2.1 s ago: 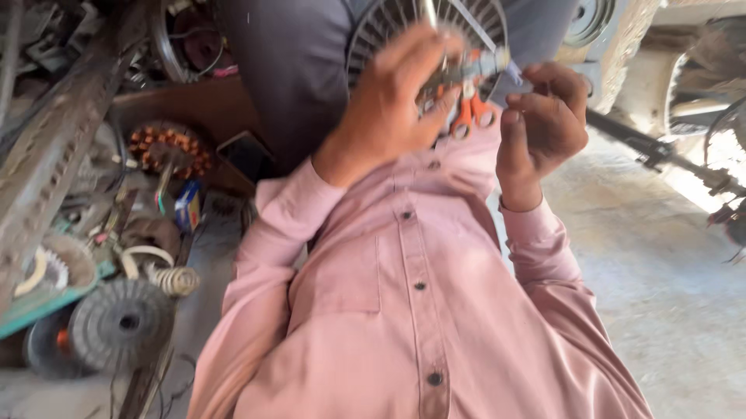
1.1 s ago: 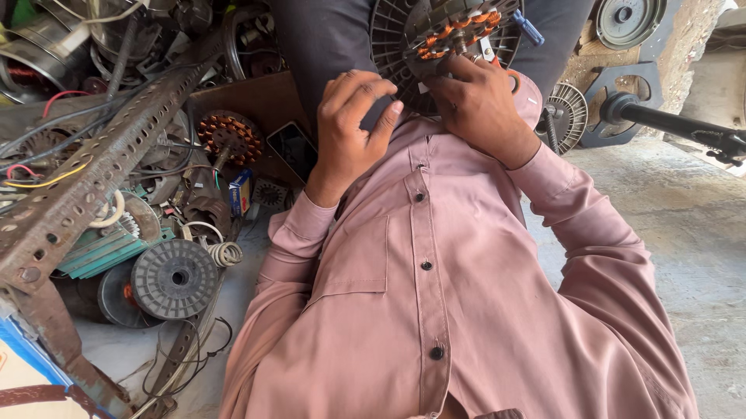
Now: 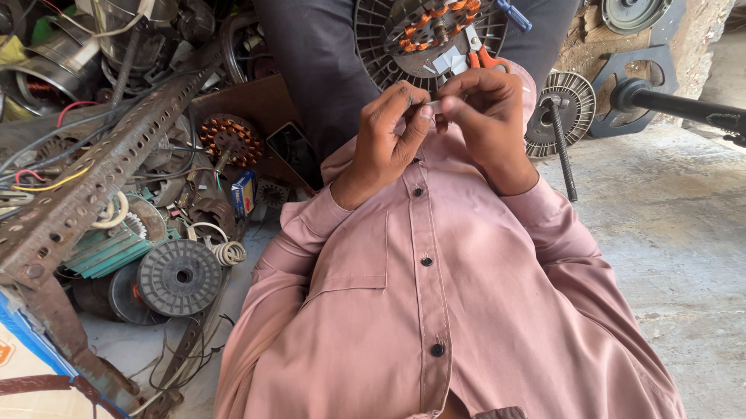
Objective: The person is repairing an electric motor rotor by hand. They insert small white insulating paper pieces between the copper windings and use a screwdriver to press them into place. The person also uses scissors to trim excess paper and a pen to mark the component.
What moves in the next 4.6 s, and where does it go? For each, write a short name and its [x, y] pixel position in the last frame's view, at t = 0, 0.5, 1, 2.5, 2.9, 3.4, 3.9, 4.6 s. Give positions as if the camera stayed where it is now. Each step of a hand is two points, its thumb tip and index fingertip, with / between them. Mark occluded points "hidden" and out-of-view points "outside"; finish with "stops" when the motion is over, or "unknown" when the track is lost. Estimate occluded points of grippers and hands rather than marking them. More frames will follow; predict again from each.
motor rotor with copper windings: [434, 21] [434, 21] [434, 21] [434, 21] [434, 21] [430, 11] outside [425, 7]
small white insulating paper piece: [434, 105] [445, 122] [445, 114] [440, 112] [445, 103] [466, 37] [446, 24] [430, 20]
left hand: [429, 105]/[427, 105] [441, 124]/[438, 116] [440, 109]/[438, 111] [437, 107]/[435, 109] [441, 100]/[440, 103] [427, 29]/outside [412, 22]/outside [421, 32]/[414, 12]
right hand: [444, 105]/[443, 100] [458, 125]/[452, 120] [443, 126]/[451, 111] [450, 119]/[450, 107] [452, 113]/[455, 101] [467, 40]/[475, 37] [448, 19]/[447, 24] [437, 20]/[434, 12]

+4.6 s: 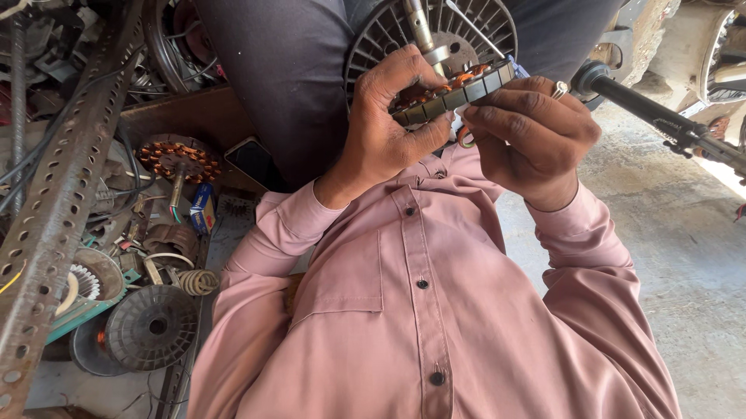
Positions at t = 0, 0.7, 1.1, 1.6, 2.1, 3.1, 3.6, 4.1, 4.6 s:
motor rotor with copper windings: [455, 92] [457, 82] [441, 97] [434, 93] [434, 86] [457, 131] stops
orange-handled scissors: [465, 136] [465, 136] [465, 136] [465, 136] [465, 136] [465, 136] [506, 127] [522, 129] [467, 197]
small white insulating paper piece: [462, 111] [457, 104] [448, 122] hidden hidden hidden hidden hidden hidden
small white insulating paper piece: hidden hidden hidden hidden hidden hidden hidden [458, 166] [456, 188]
left hand: [446, 114]/[441, 95] [453, 101]/[445, 82] [434, 123]/[423, 86] [429, 119]/[422, 89] [432, 105]/[424, 84] [402, 183]/[395, 171] [454, 167]/[460, 149] [451, 173]/[451, 168] [453, 195]/[437, 172]
right hand: [468, 108]/[469, 107] [471, 106]/[463, 98] [460, 122]/[470, 109] [455, 125]/[481, 124] [458, 115]/[482, 116] [506, 133]/[516, 128] [495, 152]/[519, 130] [508, 161]/[521, 127] [459, 231]/[463, 198]

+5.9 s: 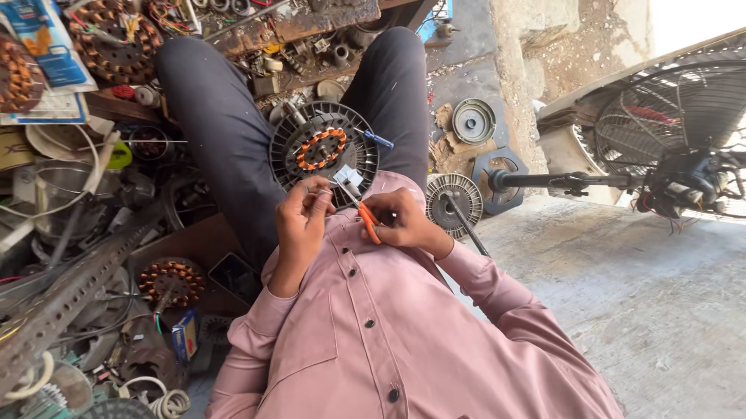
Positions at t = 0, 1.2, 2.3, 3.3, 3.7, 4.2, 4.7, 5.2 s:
orange-handled scissors: [362, 212] [364, 211] [371, 158] [377, 162] [362, 197] [354, 200] stops
small white insulating paper piece: hidden hidden [356, 170] [344, 173] [335, 172] stops
left hand: [328, 195]/[325, 186] [338, 189]/[330, 188] [322, 183]/[316, 174] [349, 173]/[337, 172] [333, 174]/[340, 178] [325, 178]/[332, 180] [327, 181]/[334, 184] [327, 182]/[335, 186]
right hand: [366, 235]/[362, 216] [364, 232]/[361, 212] [362, 172]/[363, 152] [368, 178]/[370, 158] [364, 220]/[359, 200] [356, 223]/[349, 202] [350, 224]/[345, 205] [350, 225]/[348, 212]

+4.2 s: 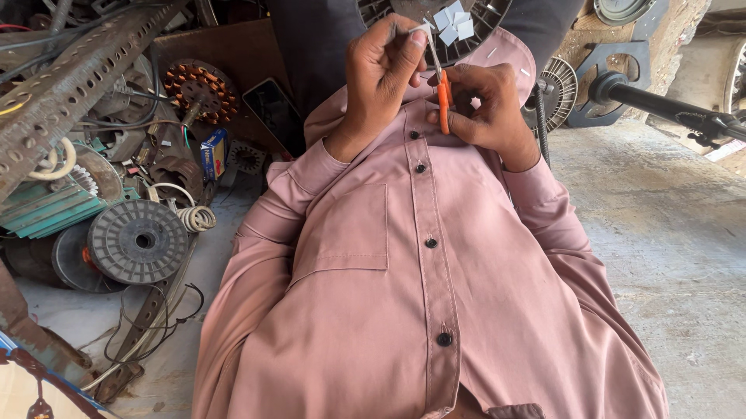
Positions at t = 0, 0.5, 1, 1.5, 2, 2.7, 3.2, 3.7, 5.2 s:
orange-handled scissors: [442, 81] [440, 85] [443, 88] [448, 90] [458, 93] [457, 96] [458, 92] [465, 41] [579, 16]
small white insulating paper piece: [422, 28] [422, 34] [427, 35] [427, 39] [432, 55] [432, 55] [432, 52] [408, 42] hidden
left hand: [421, 36]/[428, 43] [424, 43]/[430, 51] [424, 44]/[430, 54] [425, 45]/[428, 52] [429, 62]/[416, 59] [432, 61]/[411, 67] [434, 62]/[414, 65] [408, 48]/[401, 34] [448, 66]/[446, 58]
right hand: [432, 114]/[434, 83] [427, 115]/[429, 86] [427, 116]/[430, 97] [433, 118]/[441, 100] [450, 124]/[457, 93] [452, 125]/[460, 100] [452, 121]/[464, 102] [463, 51]/[468, 20] [556, 21]/outside

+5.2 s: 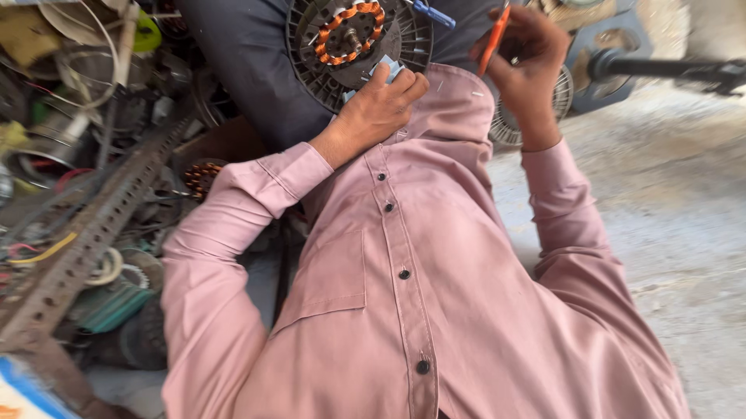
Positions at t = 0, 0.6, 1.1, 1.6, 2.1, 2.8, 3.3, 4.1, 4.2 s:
orange-handled scissors: [498, 31] [486, 29] [503, 17] [415, 114] [399, 127] [404, 126] stops
left hand: [403, 102]/[400, 95] [401, 103]/[403, 94] [394, 80]/[405, 53] [370, 89]/[367, 76] [366, 95]/[355, 86] [371, 100]/[360, 83] [373, 98]/[371, 89] [371, 99]/[348, 101] [371, 99]/[348, 101]
right hand: [479, 42]/[493, 19] [470, 28]/[483, 24] [472, 34]/[504, 11] [414, 134]/[413, 107] [398, 152]/[394, 126] [404, 155]/[405, 133] [404, 148]/[404, 128] [406, 157]/[408, 135] [408, 156]/[411, 136]

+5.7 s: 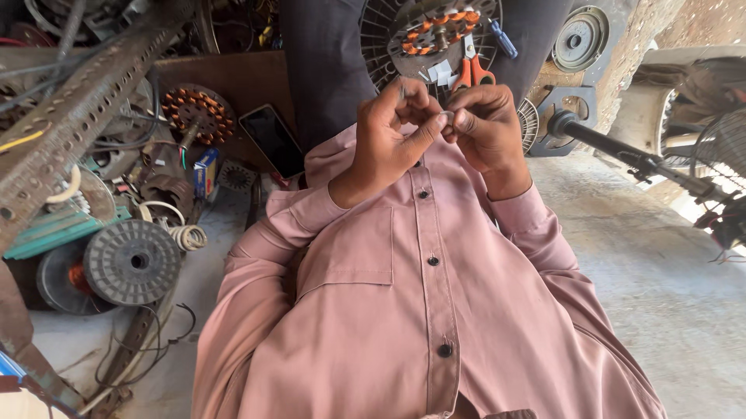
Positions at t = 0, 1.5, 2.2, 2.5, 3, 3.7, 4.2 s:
small white insulating paper piece: [448, 114] [461, 135] [463, 134] [457, 110] [478, 53] [492, 33] [497, 47]
left hand: [442, 115]/[427, 105] [463, 138]/[454, 135] [465, 139]/[459, 130] [460, 117]/[452, 101] [437, 50]/[426, 20] [427, 68]/[437, 48] [436, 67]/[441, 39]
right hand: [461, 115]/[455, 107] [475, 140]/[470, 129] [468, 131]/[466, 124] [460, 119]/[466, 112] [483, 45]/[492, 49] [487, 30]/[504, 33] [497, 43]/[513, 48]

